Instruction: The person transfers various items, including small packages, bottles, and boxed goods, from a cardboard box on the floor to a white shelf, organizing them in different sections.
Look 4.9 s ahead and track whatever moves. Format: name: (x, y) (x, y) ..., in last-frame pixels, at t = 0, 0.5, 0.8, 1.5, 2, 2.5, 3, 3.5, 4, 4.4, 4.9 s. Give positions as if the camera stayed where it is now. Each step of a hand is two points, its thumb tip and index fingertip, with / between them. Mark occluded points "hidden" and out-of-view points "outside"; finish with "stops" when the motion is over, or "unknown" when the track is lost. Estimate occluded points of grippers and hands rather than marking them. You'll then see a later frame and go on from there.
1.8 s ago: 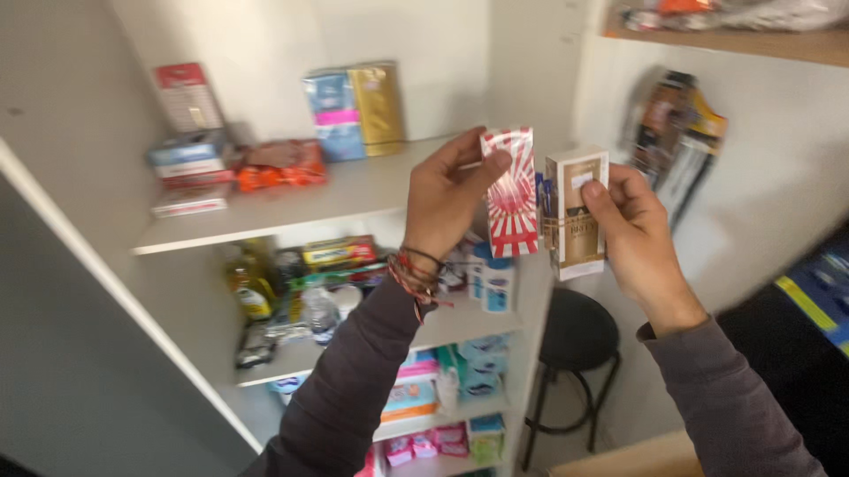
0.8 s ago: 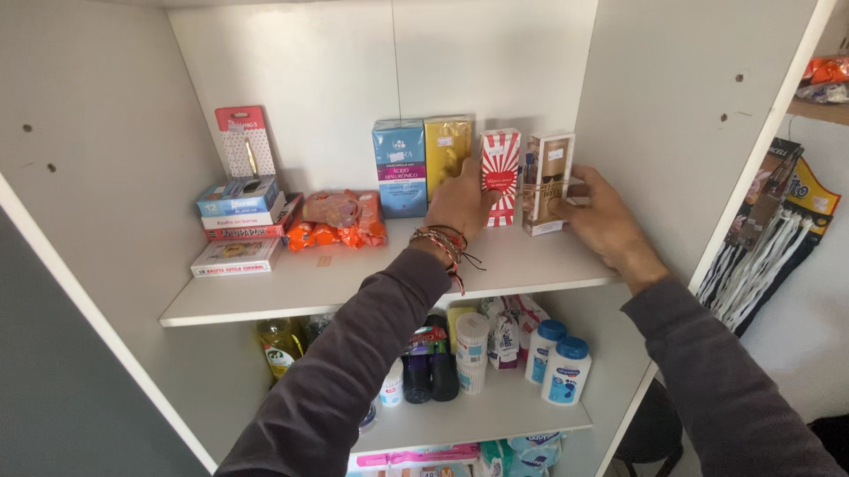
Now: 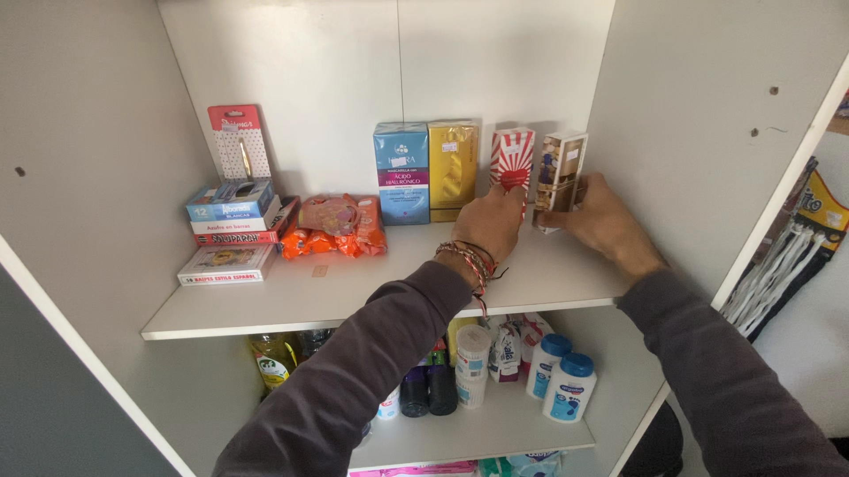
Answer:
red and white sunburst box: (511, 170) (496, 168) (494, 168) stops
white and bronze perfume box: (560, 180) (542, 172) (532, 171) stops
orange-red perfume box: hidden hidden hidden hidden outside outside outside outside outside outside (617, 426)
left hand: (512, 219)/(517, 206) (510, 228)/(504, 200) (506, 235)/(495, 216) (649, 392)/(650, 387) outside outside outside outside outside outside (589, 376)/(576, 346)
right hand: (539, 214)/(574, 186) (513, 206)/(554, 182) (510, 205)/(546, 181) (699, 399)/(698, 381) outside outside outside outside outside outside (572, 437)/(629, 381)

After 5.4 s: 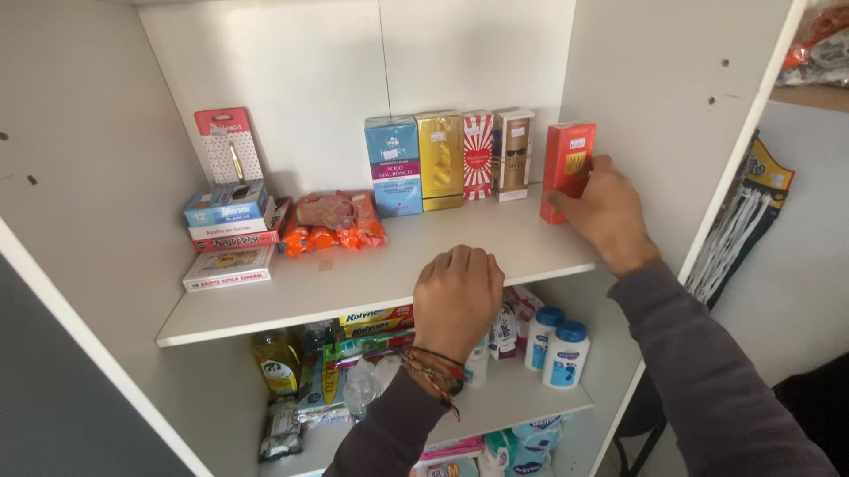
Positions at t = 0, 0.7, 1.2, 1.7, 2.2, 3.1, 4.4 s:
orange-red perfume box: (566, 172) (541, 143) (580, 144) stops
left hand: (489, 268)/(479, 279) (492, 261)/(482, 270) (530, 279)/(523, 279) outside outside outside outside
right hand: (547, 196)/(583, 174) (530, 191)/(560, 161) (594, 268)/(595, 255) outside outside outside outside

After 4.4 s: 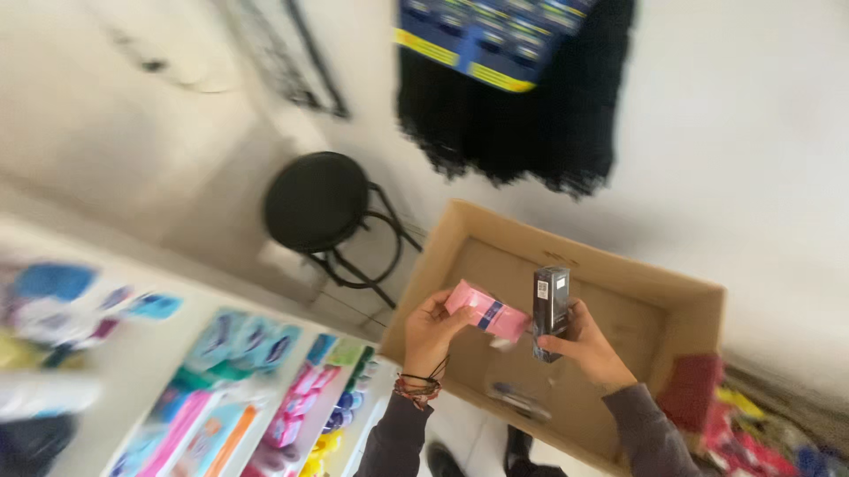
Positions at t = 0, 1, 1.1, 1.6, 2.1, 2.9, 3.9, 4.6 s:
pink perfume box with navy band: (487, 313) hidden hidden outside outside outside stops
black perfume box: (550, 311) outside outside outside outside outside stops
plastic-wrapped vial with blue cap: (520, 401) (520, 401) (520, 401) (520, 401) (520, 401) (520, 401) (520, 401) (500, 392)
right hand: (537, 340)/(554, 313) outside outside outside outside outside (586, 443)/(581, 440) (509, 400)/(506, 389)

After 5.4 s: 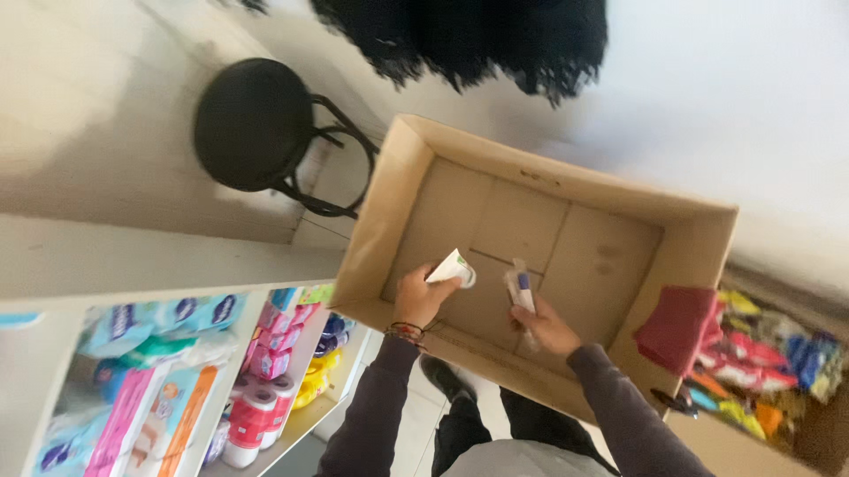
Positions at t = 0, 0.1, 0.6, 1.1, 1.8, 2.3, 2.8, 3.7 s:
white cream tube: (452, 269) (438, 271) outside hidden hidden hidden hidden hidden
plastic-wrapped vial with blue cap: (525, 302) (518, 290) (115, 255) hidden outside outside outside outside
left hand: (462, 278)/(443, 271) (444, 282)/(428, 278) outside unknown
right hand: (514, 309)/(513, 290) (510, 297)/(506, 291) (117, 300)/(131, 309) unknown

